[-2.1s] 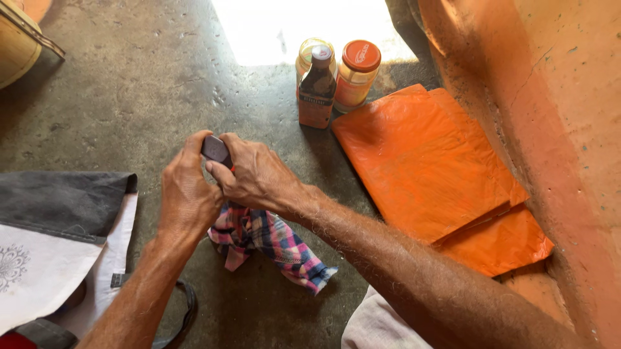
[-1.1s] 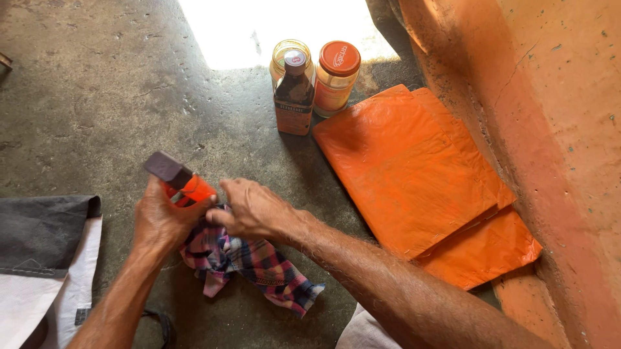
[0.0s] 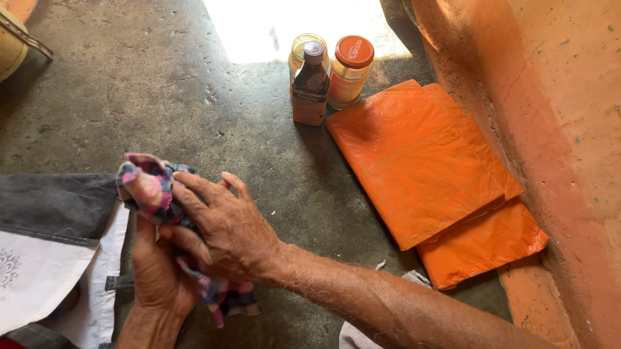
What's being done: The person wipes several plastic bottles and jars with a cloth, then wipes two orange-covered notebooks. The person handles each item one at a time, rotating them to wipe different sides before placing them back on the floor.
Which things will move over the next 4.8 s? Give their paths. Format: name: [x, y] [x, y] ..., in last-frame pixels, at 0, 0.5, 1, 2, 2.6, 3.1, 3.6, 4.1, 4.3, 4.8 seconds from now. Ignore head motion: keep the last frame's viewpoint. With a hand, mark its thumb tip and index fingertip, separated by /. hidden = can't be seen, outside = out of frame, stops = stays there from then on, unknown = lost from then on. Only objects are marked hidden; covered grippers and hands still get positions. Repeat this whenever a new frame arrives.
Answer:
orange liquid bottle with dark square cap: hidden [173, 206] [241, 252] [187, 250] [176, 245] [155, 235] [178, 258] hidden hidden hidden
pink and blue plaid cloth: [175, 218] [200, 239] [200, 205] [188, 177] [149, 128] [121, 142] [151, 137] [109, 152] [106, 189] [134, 181]
left hand: [135, 205]/[181, 186] [141, 219]/[205, 197] [179, 224]/[209, 198] [148, 214]/[166, 188] [136, 194]/[166, 163] [104, 188]/[143, 154] [126, 202]/[166, 178] [115, 197]/[182, 154] [99, 193]/[175, 152] [141, 198]/[185, 165]
right hand: [167, 238]/[171, 185] [210, 180]/[203, 156] [193, 154]/[198, 170] [209, 125]/[200, 92] [147, 169]/[160, 115] [132, 163]/[144, 118] [132, 150]/[144, 160] [130, 176]/[144, 134] [126, 204]/[143, 151] [146, 193]/[167, 146]

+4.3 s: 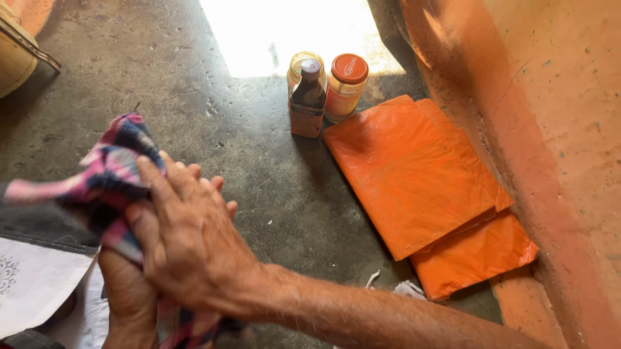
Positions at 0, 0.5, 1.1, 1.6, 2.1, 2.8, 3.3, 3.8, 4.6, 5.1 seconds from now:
orange liquid bottle with dark square cap: hidden hidden hidden hidden hidden [154, 164] [143, 113] [127, 94] stops
pink and blue plaid cloth: [115, 189] [142, 186] [165, 189] [162, 187] [184, 216] [248, 271] stops
left hand: [109, 192]/[179, 156] [147, 198]/[189, 169] [160, 205]/[194, 183] [153, 212]/[180, 191] [150, 210]/[205, 186] [149, 158]/[126, 142] [149, 121]/[124, 104] [134, 107]/[111, 90] [160, 137]/[93, 110] [223, 149]/[174, 118]
right hand: [133, 203]/[150, 154] [151, 194]/[172, 150] [171, 195]/[184, 152] [164, 180]/[180, 154] [181, 145]/[172, 182] [195, 214]/[207, 186] [156, 136]/[162, 109] [124, 119]/[134, 90] [182, 144]/[188, 110] [275, 150]/[250, 126]

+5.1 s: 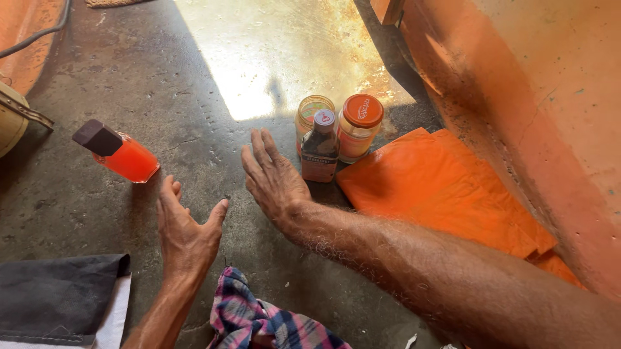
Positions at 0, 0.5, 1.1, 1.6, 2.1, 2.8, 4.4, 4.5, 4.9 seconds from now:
pink and blue plaid cloth: [264, 320] [264, 320] [264, 320] [264, 320] [264, 320] [264, 320] [148, 261] [157, 264] [164, 244]
dark bottle with white cap: [319, 150] [319, 150] [321, 145] [291, 176] [232, 259] [214, 306] hidden hidden hidden
left hand: [229, 204]/[173, 174] [288, 201]/[260, 155] [290, 201]/[276, 155] [255, 233]/[253, 169] [203, 274]/[196, 232] [235, 286]/[230, 269] [202, 294]/[190, 277] [213, 268]/[221, 248] [240, 297]/[226, 267]
right hand: [285, 198]/[256, 172] [309, 199]/[287, 172] [327, 189]/[297, 172] [289, 223]/[273, 207] [258, 298]/[237, 280] outside/[218, 329] outside/[159, 328] outside/[155, 344] [178, 287]/[162, 270]

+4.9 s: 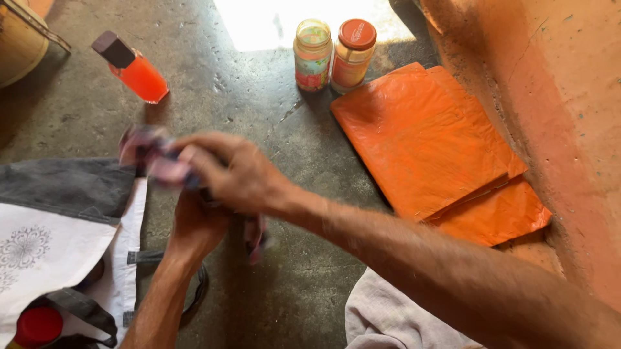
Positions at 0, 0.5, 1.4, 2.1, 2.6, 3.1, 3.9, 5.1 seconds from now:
pink and blue plaid cloth: [177, 167] [219, 139] [201, 174] [202, 193] [209, 178] [221, 177] [212, 183] [325, 242]
dark bottle with white cap: hidden [206, 186] [188, 191] [191, 214] [202, 207] [195, 202] [201, 198] [251, 193]
left hand: [241, 196]/[230, 172] [234, 191]/[221, 174] [213, 215]/[184, 175] [221, 213]/[218, 207] [226, 209]/[208, 184] [220, 201]/[202, 185] [232, 205]/[213, 179] [259, 258]/[269, 242]
right hand: [188, 161]/[175, 150] [226, 131]/[210, 131] [216, 184]/[208, 179] [210, 190]/[203, 188] [223, 176]/[216, 166] [235, 178]/[227, 175] [230, 181]/[218, 179] [307, 218]/[299, 217]

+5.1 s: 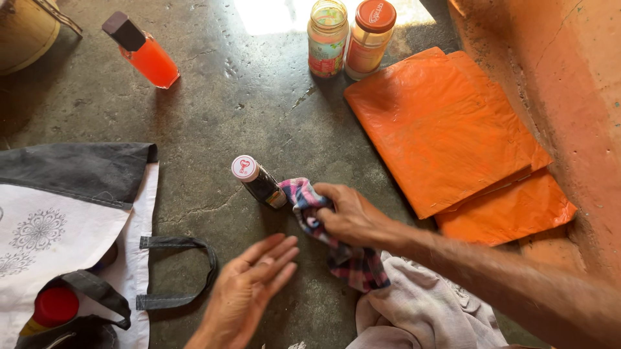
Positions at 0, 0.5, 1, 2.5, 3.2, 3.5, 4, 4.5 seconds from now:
pink and blue plaid cloth: [335, 238] [337, 258] [296, 209] [300, 203] stops
dark bottle with white cap: [261, 184] [261, 184] [261, 184] [232, 166] [171, 116] [168, 110] [158, 103] [159, 100]
left hand: [267, 252]/[278, 236] [262, 219]/[318, 218] [260, 204]/[324, 200] [255, 184]/[220, 165] [204, 118]/[160, 123] [201, 118]/[159, 113] [191, 111]/[149, 111] [192, 111]/[146, 109]
right hand: [316, 213]/[308, 211] [304, 201]/[296, 203] [309, 231]/[292, 207] [263, 188]/[245, 159] [197, 155]/[202, 109] [199, 144]/[199, 108] [177, 140]/[189, 101] [180, 138]/[188, 97]

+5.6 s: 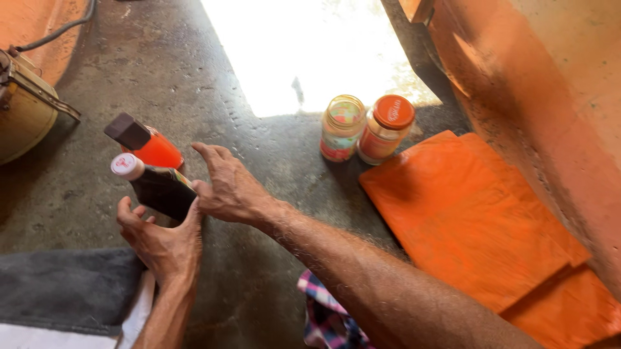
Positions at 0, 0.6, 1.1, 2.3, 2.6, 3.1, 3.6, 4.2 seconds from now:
orange liquid bottle with dark square cap: [150, 146] [150, 146] [150, 146] [166, 135] stops
dark bottle with white cap: [162, 190] [159, 185] [157, 185] [124, 153] [124, 142] [127, 144] stops
left hand: [203, 200]/[126, 198] [199, 182]/[137, 176] [194, 186]/[148, 174] [162, 156]/[117, 151] [155, 154]/[116, 146] [154, 160]/[127, 144] [158, 178]/[104, 165] [268, 178]/[238, 154]
right hand: [199, 186]/[198, 144] [185, 171]/[164, 145] [182, 170]/[180, 122] [170, 148]/[178, 126] [171, 148]/[182, 130] [176, 147]/[180, 121] [200, 158]/[205, 121] [298, 144]/[272, 112]

